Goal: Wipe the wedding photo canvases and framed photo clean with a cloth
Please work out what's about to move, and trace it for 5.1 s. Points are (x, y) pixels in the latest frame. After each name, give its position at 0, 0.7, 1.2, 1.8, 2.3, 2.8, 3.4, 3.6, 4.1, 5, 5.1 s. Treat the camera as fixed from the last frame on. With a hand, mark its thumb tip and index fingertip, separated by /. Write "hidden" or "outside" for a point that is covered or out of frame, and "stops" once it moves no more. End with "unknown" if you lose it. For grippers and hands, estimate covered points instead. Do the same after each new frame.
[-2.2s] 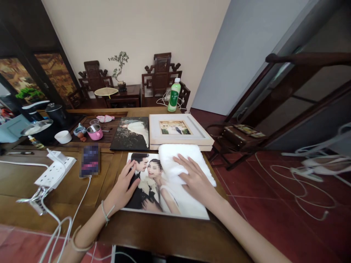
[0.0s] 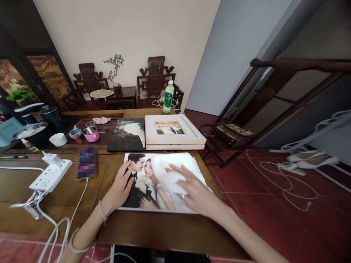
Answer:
white folded cloth: (178, 175) (184, 213) (172, 162) (174, 196) (162, 167) (165, 194) (152, 202) (170, 214) (176, 171) (181, 163) (183, 165)
left hand: (132, 177)/(135, 163) (133, 177)/(136, 163) (131, 176)/(134, 163) (131, 178)/(135, 163) (130, 177)/(135, 163) (130, 177)/(135, 163) (125, 170)/(129, 159) (131, 175)/(133, 162) (134, 178)/(138, 166) stops
right hand: (182, 191)/(175, 192) (194, 246)/(191, 257) (171, 174)/(163, 174) (179, 221)/(169, 221) (160, 185)/(147, 182) (170, 220)/(156, 218) (157, 234)/(146, 232) (187, 248)/(175, 252) (168, 177)/(164, 178) (181, 173)/(175, 173) (183, 178)/(175, 178)

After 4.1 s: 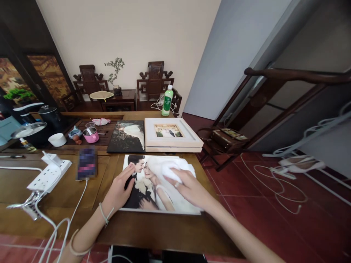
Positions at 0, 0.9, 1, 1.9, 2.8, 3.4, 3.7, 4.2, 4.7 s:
white folded cloth: (175, 172) (180, 165) (182, 166) (180, 165) (188, 181) (190, 204) (187, 193) (182, 178) (184, 204)
right hand: (168, 178)/(164, 179) (180, 174)/(174, 174) (182, 180)/(174, 179) (183, 178)/(175, 178) (193, 191)/(190, 203) (193, 224)/(194, 239) (195, 214)/(193, 224) (187, 192)/(180, 196) (197, 230)/(190, 237)

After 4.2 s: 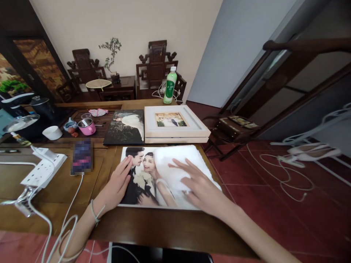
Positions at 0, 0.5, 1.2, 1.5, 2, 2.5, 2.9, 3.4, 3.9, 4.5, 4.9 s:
white folded cloth: (184, 172) (186, 201) (175, 173) (168, 210) (169, 156) (168, 211) (175, 159) (166, 206) (167, 162) (173, 194) (169, 176)
right hand: (189, 188)/(181, 192) (199, 229)/(192, 237) (181, 200)/(170, 200) (179, 246)/(172, 252) (167, 169)/(157, 165) (174, 247)/(168, 253) (175, 177)/(165, 175) (156, 234)/(158, 238) (162, 179)/(151, 175) (179, 224)/(164, 222) (159, 195)/(150, 189)

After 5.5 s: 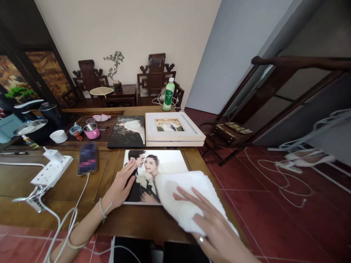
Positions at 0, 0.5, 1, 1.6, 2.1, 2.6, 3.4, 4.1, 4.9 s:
white folded cloth: (191, 202) (146, 154) (172, 155) (192, 210) (177, 154) (193, 209) (179, 165) (179, 175) (182, 210)
right hand: (197, 229)/(189, 230) (139, 158)/(138, 162) (169, 156)/(168, 159) (209, 243)/(203, 250) (176, 166)/(172, 166) (200, 243)/(198, 249) (179, 181)/(174, 182) (180, 193)/(174, 194) (191, 240)/(187, 248)

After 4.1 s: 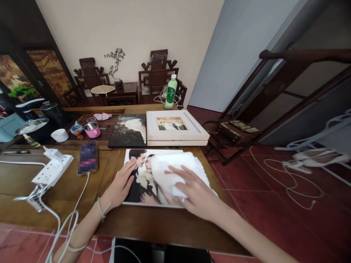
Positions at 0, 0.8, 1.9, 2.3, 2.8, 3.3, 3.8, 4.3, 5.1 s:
white folded cloth: (181, 175) (183, 213) (178, 216) (165, 172) (161, 169) (172, 196) (156, 175) (193, 204) (146, 154)
left hand: (134, 176)/(140, 163) (134, 176)/(139, 161) (132, 176)/(138, 162) (132, 176)/(138, 162) (131, 176)/(138, 162) (131, 176)/(138, 162) (127, 169)/(130, 156) (134, 174)/(138, 161) (133, 175)/(139, 164)
right hand: (182, 194)/(175, 195) (193, 244)/(188, 253) (184, 250)/(179, 258) (166, 192)/(155, 187) (159, 187)/(150, 182) (177, 223)/(166, 223) (152, 199)/(142, 193) (202, 236)/(192, 237) (142, 159)/(143, 165)

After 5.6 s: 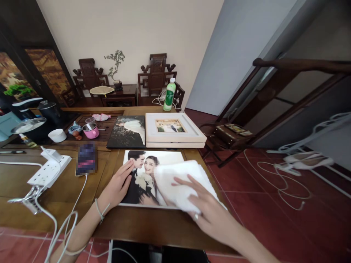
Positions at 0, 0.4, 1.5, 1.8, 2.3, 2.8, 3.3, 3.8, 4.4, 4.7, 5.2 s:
white folded cloth: (186, 186) (186, 200) (186, 207) (173, 164) (180, 190) (171, 188) (165, 169) (171, 188) (164, 185) (171, 202) (160, 170)
right hand: (188, 200)/(185, 203) (202, 230)/(193, 235) (200, 240)/(194, 246) (174, 176)/(168, 176) (182, 209)/(176, 212) (175, 209)/(165, 207) (163, 190)/(154, 189) (173, 215)/(163, 214) (166, 213)/(155, 214) (183, 233)/(174, 238) (158, 192)/(147, 190)

